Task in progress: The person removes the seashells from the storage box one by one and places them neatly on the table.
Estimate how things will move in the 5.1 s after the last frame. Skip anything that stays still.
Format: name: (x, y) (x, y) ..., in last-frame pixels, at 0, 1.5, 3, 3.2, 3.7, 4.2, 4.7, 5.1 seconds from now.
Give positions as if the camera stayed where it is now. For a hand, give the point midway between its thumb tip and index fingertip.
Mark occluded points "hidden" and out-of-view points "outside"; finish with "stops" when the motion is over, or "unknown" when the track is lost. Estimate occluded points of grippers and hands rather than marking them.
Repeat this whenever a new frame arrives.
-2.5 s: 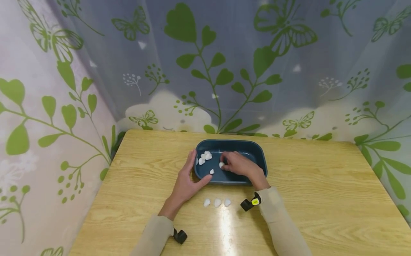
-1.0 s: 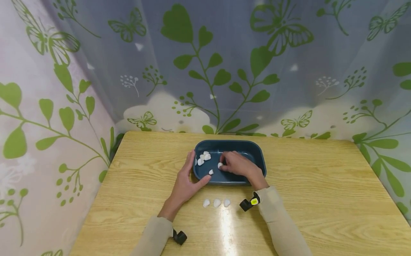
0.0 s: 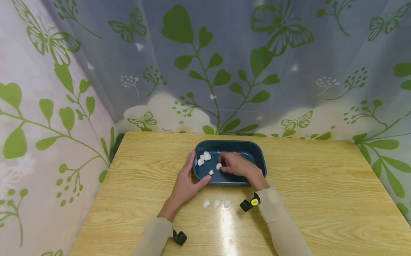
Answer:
white seashell: (219, 166) (225, 170) (236, 202) stops
right hand: (218, 164) (225, 169) (235, 199) (235, 199) (235, 198) (235, 195) (233, 174) (223, 166)

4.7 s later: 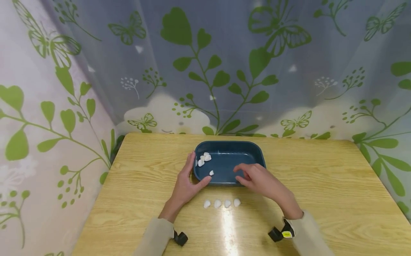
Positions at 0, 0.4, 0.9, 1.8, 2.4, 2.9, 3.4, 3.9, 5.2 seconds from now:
white seashell: (207, 158) (207, 158) (207, 158) (208, 157) (208, 161) (210, 161) (213, 159) (214, 161) (216, 164)
right hand: (233, 174) (223, 166) (215, 161) (209, 158) (209, 160) (210, 160) (215, 160) (213, 160) (216, 163)

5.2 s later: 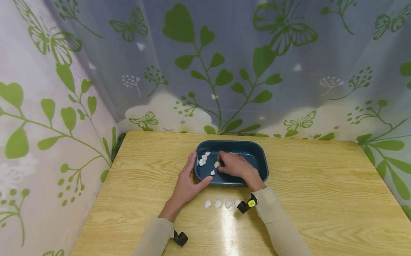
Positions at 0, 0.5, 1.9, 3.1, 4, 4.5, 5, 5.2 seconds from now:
white seashell: (217, 164) (216, 166) (217, 187) hidden (196, 214) (207, 220) stops
right hand: (217, 163) (216, 164) (218, 185) (206, 192) (201, 215) (209, 217) (210, 201) (210, 201)

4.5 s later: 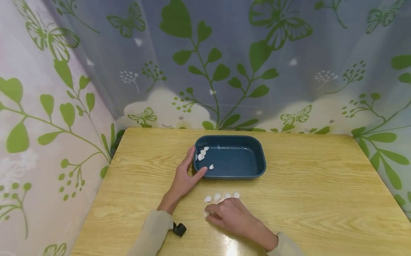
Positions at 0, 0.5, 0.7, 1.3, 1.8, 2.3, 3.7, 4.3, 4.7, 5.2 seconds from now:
white seashell: (200, 157) (200, 157) (200, 157) (200, 157) (200, 157) (200, 157) (201, 159) (208, 158) stops
right hand: (208, 210) (209, 195) (209, 195) (208, 192) (216, 163) (210, 156) (202, 159) (210, 160) stops

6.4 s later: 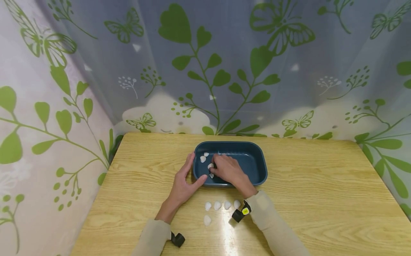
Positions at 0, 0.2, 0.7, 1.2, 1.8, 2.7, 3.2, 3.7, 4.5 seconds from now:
white seashell: (211, 166) (211, 166) (212, 166) (215, 167) (218, 177) (222, 204) (219, 219) stops
right hand: (212, 165) (212, 165) (213, 164) (215, 165) (219, 175) (222, 200) (220, 213) (220, 214) (216, 179)

